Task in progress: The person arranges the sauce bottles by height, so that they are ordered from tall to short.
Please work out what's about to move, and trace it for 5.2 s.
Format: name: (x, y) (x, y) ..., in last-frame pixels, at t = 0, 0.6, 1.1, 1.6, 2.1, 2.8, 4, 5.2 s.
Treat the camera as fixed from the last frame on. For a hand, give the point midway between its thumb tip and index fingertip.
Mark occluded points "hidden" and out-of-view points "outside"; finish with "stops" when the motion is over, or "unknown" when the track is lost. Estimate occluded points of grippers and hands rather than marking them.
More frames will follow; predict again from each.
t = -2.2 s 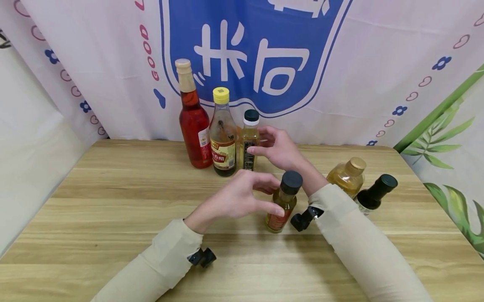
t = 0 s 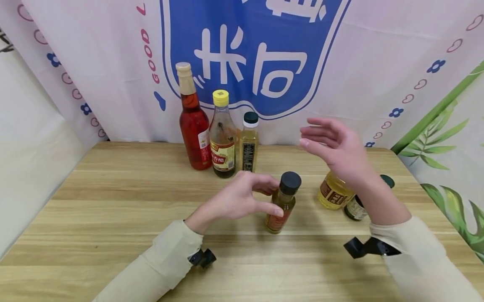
right hand: (297, 130) (371, 145) (384, 172) (365, 189) stops

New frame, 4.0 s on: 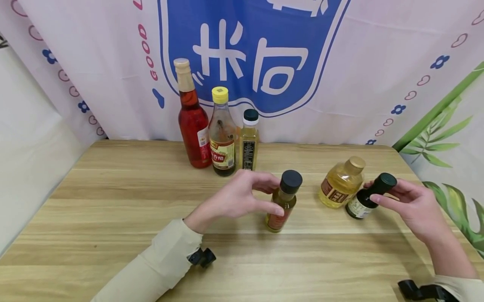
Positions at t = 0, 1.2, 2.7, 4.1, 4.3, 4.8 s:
black-capped oil bottle with red label: (282, 204) (282, 204) (276, 156) (277, 151) stops
left hand: (278, 200) (279, 199) (275, 151) (272, 147) stops

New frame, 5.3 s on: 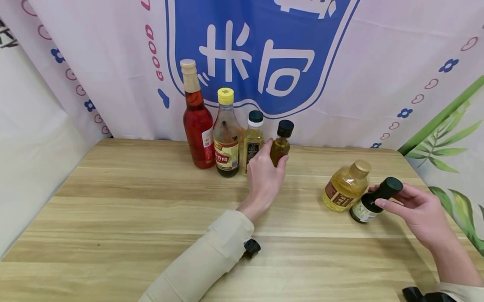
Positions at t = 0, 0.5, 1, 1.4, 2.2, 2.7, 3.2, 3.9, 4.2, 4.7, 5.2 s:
left hand: (273, 147) (273, 146) (273, 146) (273, 142) (298, 148) (334, 166) (347, 175) (345, 179) stops

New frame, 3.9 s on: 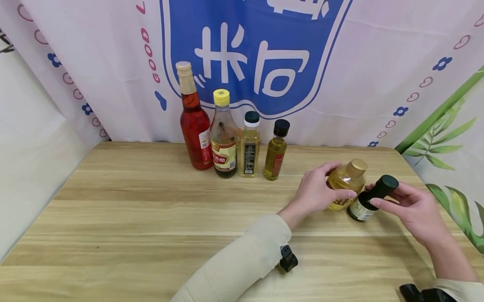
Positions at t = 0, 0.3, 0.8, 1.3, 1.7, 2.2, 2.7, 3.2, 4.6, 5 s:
squat yellow oil bottle with gold cap: (343, 185) (344, 185) (344, 184) (344, 184) (341, 182) (321, 161) (310, 155) stops
left hand: (342, 178) (342, 178) (341, 179) (342, 180) (339, 177) (319, 157) (305, 151) (300, 151) stops

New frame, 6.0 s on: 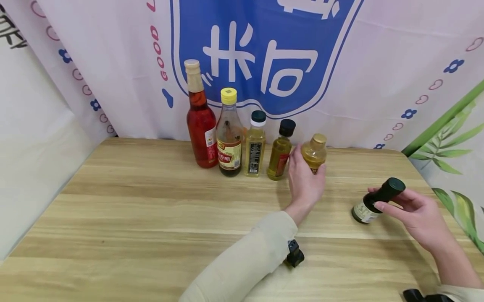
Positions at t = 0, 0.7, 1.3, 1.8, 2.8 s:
small dark bottle with white label: (376, 201) (376, 197) (363, 174) (343, 162) (339, 162)
right hand: (368, 195) (369, 191) (354, 167) (336, 154) (332, 155)

